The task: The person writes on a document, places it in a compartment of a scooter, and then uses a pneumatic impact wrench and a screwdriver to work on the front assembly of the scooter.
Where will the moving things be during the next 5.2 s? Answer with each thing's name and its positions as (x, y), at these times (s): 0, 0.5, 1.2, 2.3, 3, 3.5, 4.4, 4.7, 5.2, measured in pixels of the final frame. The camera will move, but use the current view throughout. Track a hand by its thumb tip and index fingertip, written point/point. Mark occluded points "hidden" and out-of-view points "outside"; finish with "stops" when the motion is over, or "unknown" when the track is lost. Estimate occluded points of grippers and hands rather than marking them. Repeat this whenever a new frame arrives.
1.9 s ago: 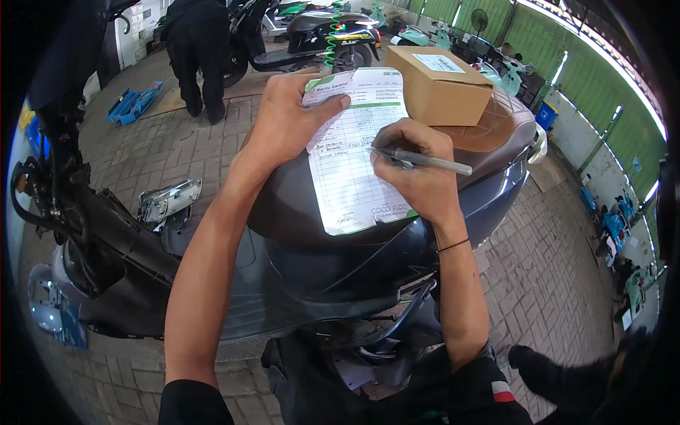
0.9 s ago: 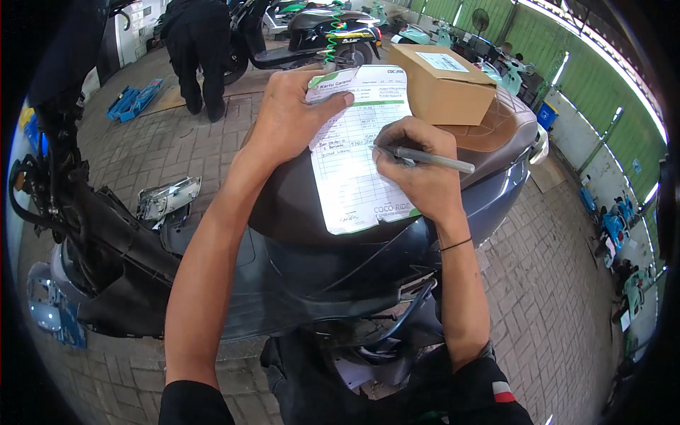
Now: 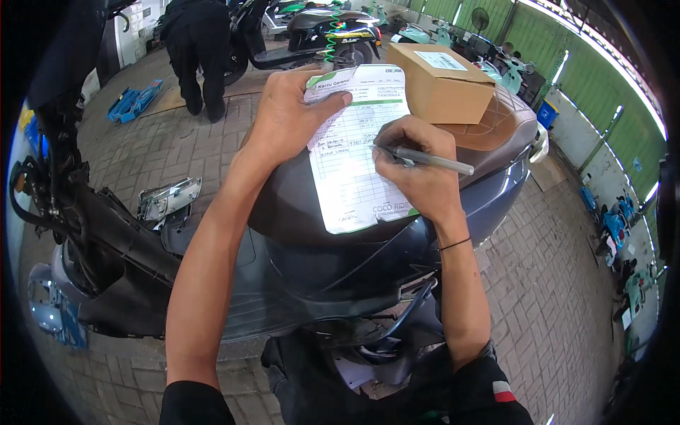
grey pen: (425, 158) (426, 157) (426, 157) (432, 156) (432, 156) (433, 156) (453, 152) (466, 144) (465, 151)
right hand: (380, 155)/(387, 146) (380, 154)/(388, 147) (383, 153)/(389, 145) (386, 152)/(394, 145) (386, 151)/(394, 144) (388, 151)/(397, 145) (401, 145)/(410, 143) (418, 128)/(428, 136) (418, 136)/(429, 137)

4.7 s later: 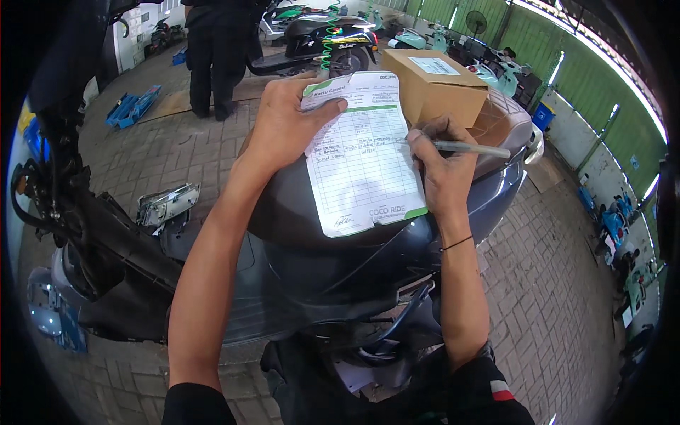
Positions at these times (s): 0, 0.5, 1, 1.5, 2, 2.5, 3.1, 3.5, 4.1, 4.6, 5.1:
white and green paper form: (359, 153) (363, 153) (362, 153) (361, 153) (361, 152) (362, 152) (361, 152) (366, 151) (327, 300) (345, 373) (392, 404)
grey pen: (459, 147) (459, 154) (450, 147) (449, 153) (449, 152) (450, 153) (449, 153) (469, 152) (455, 266) (382, 356) (428, 341)
left hand: (342, 103)/(333, 92) (342, 105)/(335, 93) (342, 104)/(333, 93) (339, 105)/(333, 91) (340, 105)/(334, 91) (340, 105)/(334, 91) (342, 104)/(334, 91) (344, 104)/(335, 92) (294, 301)/(310, 290) (327, 368)/(340, 359) (386, 387)/(383, 377)
right hand: (412, 132)/(422, 140) (413, 140)/(424, 141) (409, 149)/(415, 141) (408, 149)/(414, 142) (410, 149)/(416, 144) (413, 148)/(420, 143) (412, 149)/(419, 144) (428, 136)/(437, 135) (395, 300)/(401, 267) (384, 370)/(383, 324) (459, 327)/(435, 317)

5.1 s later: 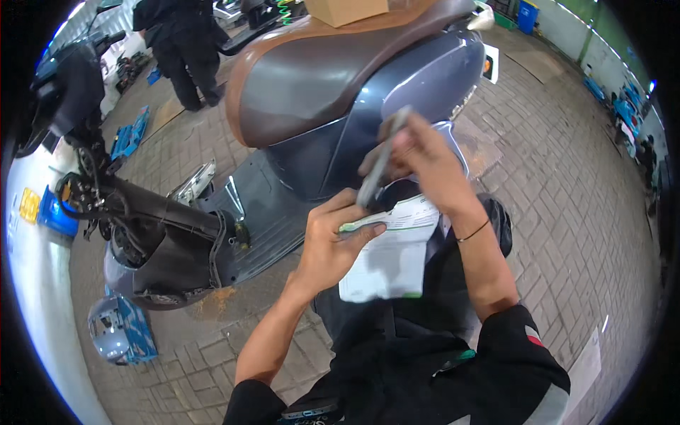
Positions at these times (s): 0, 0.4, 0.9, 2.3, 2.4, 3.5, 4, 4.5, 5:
white and green paper form: (390, 248) (351, 252) (406, 273) (386, 229) (390, 228) stops
grey pen: (382, 157) (466, 254) (455, 238) (393, 214) (401, 211) (450, 361) hidden hidden hidden
left hand: (379, 230)/(373, 220) (318, 242)/(313, 238) (388, 252)/(387, 244) (382, 299)/(383, 296) (389, 313)/(390, 305) (429, 357)/(426, 352) (427, 337)/(425, 335) (428, 315)/(420, 310) (360, 308)/(355, 241)
right hand: (397, 132)/(384, 138) (477, 262)/(465, 253) (436, 289)/(437, 265) (413, 231)/(406, 215) (416, 233)/(410, 214) (472, 373)/(454, 370) (453, 335)/(423, 340) (451, 306)/(440, 302) (357, 208)/(341, 191)

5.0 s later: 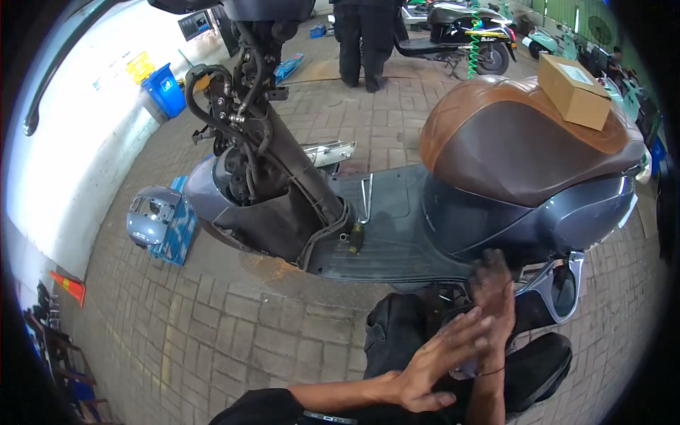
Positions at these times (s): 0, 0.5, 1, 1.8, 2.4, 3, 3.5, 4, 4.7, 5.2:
left hand: (459, 389)/(492, 332) (412, 318)/(424, 312) (389, 368)/(367, 381) outside (109, 332)/(115, 338) (109, 230)/(111, 235) (182, 100)/(182, 103) (273, 63)/(273, 66) (398, 48)/(399, 52) (422, 104)/(425, 109)
right hand: (497, 297)/(486, 268) (433, 316)/(431, 289) (448, 372)/(445, 364) outside/(265, 409) (162, 264)/(173, 260) (193, 157)/(204, 158) (209, 167)/(216, 176) (287, 57)/(294, 62) (322, 79)/(324, 86) (346, 208)/(348, 218)

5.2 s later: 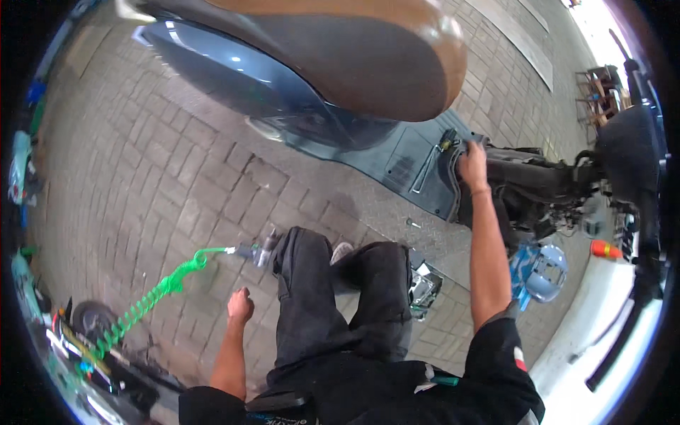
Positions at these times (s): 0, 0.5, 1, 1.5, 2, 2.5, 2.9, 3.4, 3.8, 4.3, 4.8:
pneumatic impact wrench: (263, 251) (266, 251) (265, 246) (253, 216) (289, 210) (296, 232) (317, 256) (324, 263) (321, 256) (313, 247) (340, 252)
chrome socket: hidden (466, 130) (436, 150) (364, 177) (349, 187) (349, 198) (373, 215) (394, 215) (391, 218) (379, 226) (372, 188)
left hand: (248, 303)/(247, 296) (252, 257)/(255, 248) (254, 256)/(251, 250) (250, 244)/(255, 231) (266, 246)/(300, 216) (285, 264)/(295, 233) (297, 261)/(300, 232) (309, 264)/(312, 238) (314, 266)/(315, 242) (319, 263)/(319, 244) (319, 255)/(318, 234)
right hand: (461, 151)/(462, 143) (465, 135)/(468, 133) (446, 152)/(438, 145) (374, 176)/(365, 169) (355, 188)/(348, 180) (355, 197)/(346, 192) (387, 210)/(369, 204) (409, 206)/(390, 206) (406, 215)/(388, 207) (389, 230)/(373, 215) (406, 209)/(383, 178)

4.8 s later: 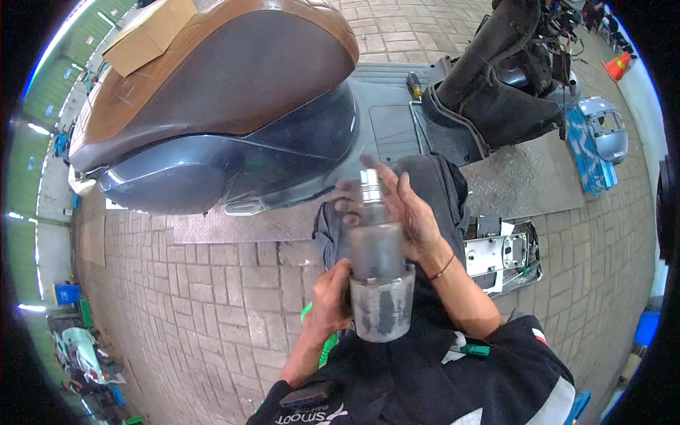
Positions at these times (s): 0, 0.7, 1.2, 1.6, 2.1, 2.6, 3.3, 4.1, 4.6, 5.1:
pneumatic impact wrench: (379, 276) (354, 257) (297, 237) (291, 182) (385, 70) (418, 66) (428, 18) (421, 31) (424, 33) (431, 34)
chrome socket: (370, 185) (393, 190) (337, 169) (362, 92) (458, 2) (481, 8) outside outside outside outside
L-shaped metal socket wrench: (420, 127) (420, 127) (409, 116) (468, 88) hidden hidden hidden hidden hidden hidden
left hand: (367, 294)/(351, 272) (376, 282)/(374, 275) (336, 267)/(338, 251) (343, 229)/(350, 203) (438, 115)/(438, 105) (466, 103)/(463, 96) (476, 56)/(474, 56) (456, 55)/(459, 58) (459, 60)/(462, 64) (465, 62)/(468, 65)
right hand: (406, 170)/(361, 163) (394, 191)/(384, 174) (402, 144)/(413, 133) (476, 120)/(474, 113) unknown

